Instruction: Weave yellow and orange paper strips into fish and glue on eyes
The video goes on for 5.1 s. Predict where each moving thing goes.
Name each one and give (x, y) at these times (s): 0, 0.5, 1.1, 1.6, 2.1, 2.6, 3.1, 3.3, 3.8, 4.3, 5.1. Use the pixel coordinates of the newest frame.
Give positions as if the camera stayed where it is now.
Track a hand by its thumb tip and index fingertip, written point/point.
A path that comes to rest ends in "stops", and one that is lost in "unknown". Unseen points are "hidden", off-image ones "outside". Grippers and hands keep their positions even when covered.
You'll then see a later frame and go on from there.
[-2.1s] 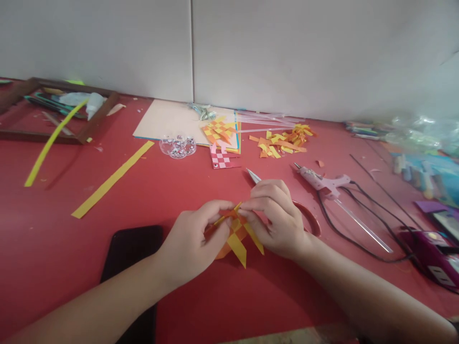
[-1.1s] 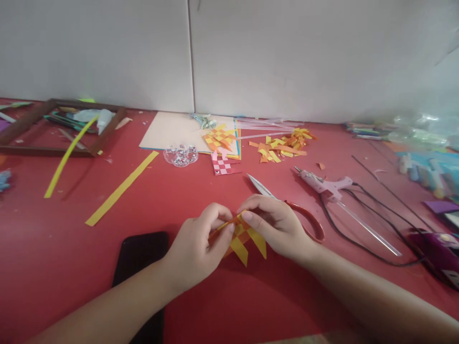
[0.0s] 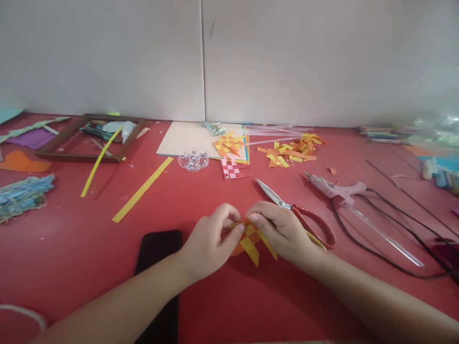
yellow and orange woven paper fish: (247, 234) (250, 236) (251, 232) (249, 233) (236, 213) (217, 191) (208, 187) (208, 186) (218, 193) (218, 193) (216, 206)
yellow and orange woven paper fish: (232, 142) (232, 142) (232, 142) (232, 142) (232, 142) (227, 141) (253, 109) (267, 177) (254, 216) (249, 211) (243, 202)
small googly eye: hidden hidden hidden hidden (232, 196) (204, 180) (195, 178) (197, 176) (209, 180) (191, 277) (191, 277)
left hand: (243, 225)/(237, 226) (243, 223)/(236, 226) (244, 219)/(236, 223) (248, 231)/(238, 222) (244, 220)/(236, 211) (227, 197)/(222, 194) (222, 194)/(212, 188) (223, 195)/(214, 188) (228, 202)/(219, 194) (222, 204)/(206, 176) (221, 201)/(215, 199)
right hand: (250, 213)/(248, 226) (248, 211)/(247, 225) (246, 210)/(243, 217) (245, 214)/(240, 217) (253, 171)/(251, 180) (223, 143)/(223, 136) (248, 106)/(246, 106) (258, 158)/(256, 159) (246, 204)/(243, 203) (247, 203)/(242, 196) (254, 205)/(247, 217)

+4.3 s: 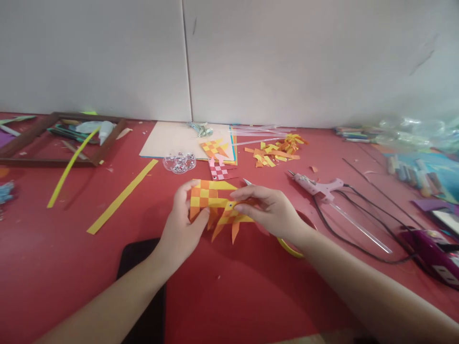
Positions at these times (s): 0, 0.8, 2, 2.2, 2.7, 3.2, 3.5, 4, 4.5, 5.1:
yellow and orange woven paper fish: (205, 196) (203, 209) (220, 213) (223, 217) (225, 225) (233, 199) (229, 201) (228, 198) (222, 202) (218, 206)
yellow and orange woven paper fish: (236, 213) (230, 204) (227, 220) stops
left hand: (210, 206)/(193, 179) (208, 204)/(202, 202) (216, 218)/(219, 208) (219, 214)/(217, 199) (218, 204)/(214, 205) (210, 197)/(222, 218) (221, 212)/(222, 228) (221, 219)/(218, 229) (222, 222)/(214, 238) (219, 218)/(214, 242)
right hand: (235, 205)/(229, 198) (242, 207)/(235, 219) (229, 216)/(226, 215) (229, 210)/(230, 213) (226, 219)/(230, 224) (248, 202)/(242, 210) (248, 207)/(237, 214) (231, 215)/(228, 215) (232, 220)/(226, 223) (231, 225)/(225, 233)

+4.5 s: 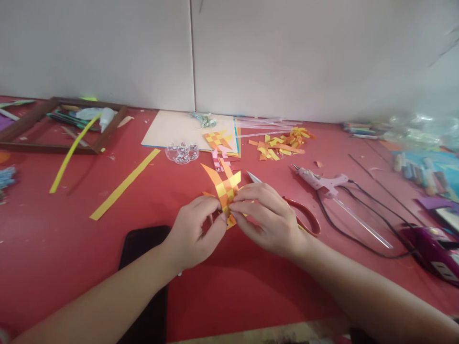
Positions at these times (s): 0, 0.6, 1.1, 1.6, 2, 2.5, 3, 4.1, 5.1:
yellow and orange woven paper fish: (226, 192) (221, 196) (224, 195) (214, 185) (208, 176) (208, 174) (219, 179) (221, 181) (230, 188)
pink hot glue gun: (321, 181) (321, 181) (321, 181) (321, 181) (321, 181) (327, 179) hidden (264, 228) (267, 228)
left hand: (224, 212)/(216, 227) (222, 208)/(216, 232) (222, 203)/(215, 230) (211, 187)/(209, 202) (203, 180)/(201, 197) (210, 182)/(202, 194) (217, 186)/(216, 199) (218, 189)/(220, 201) (221, 198)/(219, 211)
right hand: (236, 211)/(229, 212) (234, 215)/(228, 223) (241, 210)/(237, 224) (275, 153)/(272, 152) (315, 144)/(301, 139) (344, 176)/(327, 172) unknown

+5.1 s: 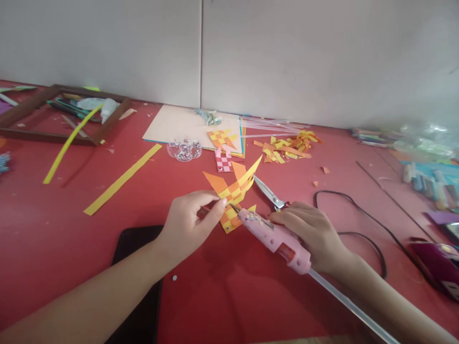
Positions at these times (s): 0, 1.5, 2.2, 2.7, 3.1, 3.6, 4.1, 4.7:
yellow and orange woven paper fish: (233, 190) (224, 184) (234, 198) (235, 200) (234, 197) (235, 192) (242, 197) (244, 199)
pink hot glue gun: (274, 238) (320, 193) stops
small googly eye: (174, 278) (225, 236) (236, 221) (237, 219) (238, 217) (239, 215) hidden hidden
left hand: (224, 200)/(220, 213) (219, 191)/(216, 204) (230, 205)/(234, 215) (233, 208)/(238, 219) (233, 206)/(237, 216) (232, 204)/(235, 215) (235, 213)/(241, 226) (234, 214)/(239, 228)
right hand: (275, 233)/(272, 226) (230, 234)/(228, 239) (239, 220)/(234, 220) (236, 221)/(234, 222) (233, 223)/(238, 219) (243, 216)/(240, 222) (239, 223)/(242, 225) (240, 221)/(241, 223)

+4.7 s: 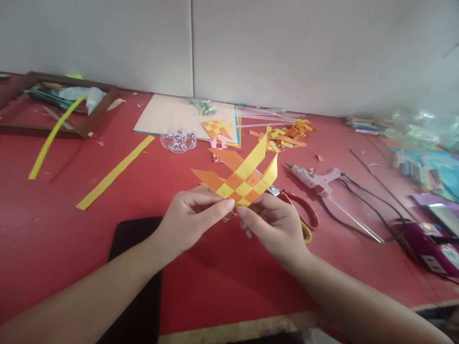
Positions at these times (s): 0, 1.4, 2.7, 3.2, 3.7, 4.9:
yellow and orange woven paper fish: (240, 187) (237, 209) (198, 169) (199, 170) (198, 171) (203, 177)
pink hot glue gun: (313, 178) (313, 178) (315, 181) (308, 186) (293, 195) (278, 215)
small googly eye: hidden (219, 221) (182, 159) (182, 165) (180, 164) (186, 170)
left hand: (231, 202)/(236, 215) (221, 202)/(211, 218) (211, 177)/(208, 175) (215, 180)/(209, 178) (215, 180)/(208, 178) (219, 186)/(211, 182)
right hand: (237, 208)/(238, 210) (267, 179)/(256, 173) (334, 176)/(310, 169) unknown

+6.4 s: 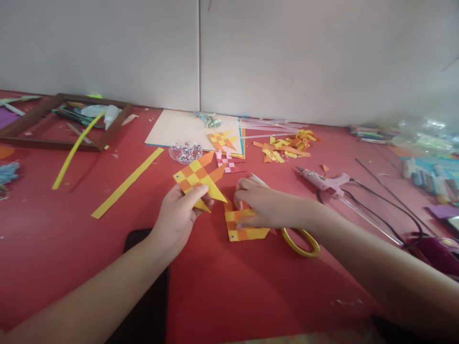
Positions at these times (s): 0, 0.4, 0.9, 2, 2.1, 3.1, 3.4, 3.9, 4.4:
yellow and orange woven paper fish: (194, 180) (199, 181) (208, 186) (214, 191) (213, 191) (212, 190) (212, 191) (215, 184) (213, 187)
yellow and orange woven paper fish: (240, 225) (244, 224) (249, 207) (247, 215) stops
small googly eye: (177, 177) (183, 177) (192, 180) (200, 179) (199, 179) (198, 177) (198, 178) (202, 172) (199, 174)
left hand: (211, 183)/(204, 188) (216, 187)/(213, 190) (226, 196)/(221, 189) (235, 203)/(227, 189) (234, 201)/(228, 189) (233, 202)/(229, 191) (234, 202)/(232, 193) (226, 192)/(223, 184) (231, 203)/(224, 188)
right hand: (235, 225)/(241, 213) (245, 216)/(259, 213) (245, 204)/(244, 202) (241, 207)/(236, 199) (241, 207)/(235, 199) (242, 209)/(239, 208) (243, 209)/(238, 209) (244, 204)/(237, 200) (243, 206)/(241, 210)

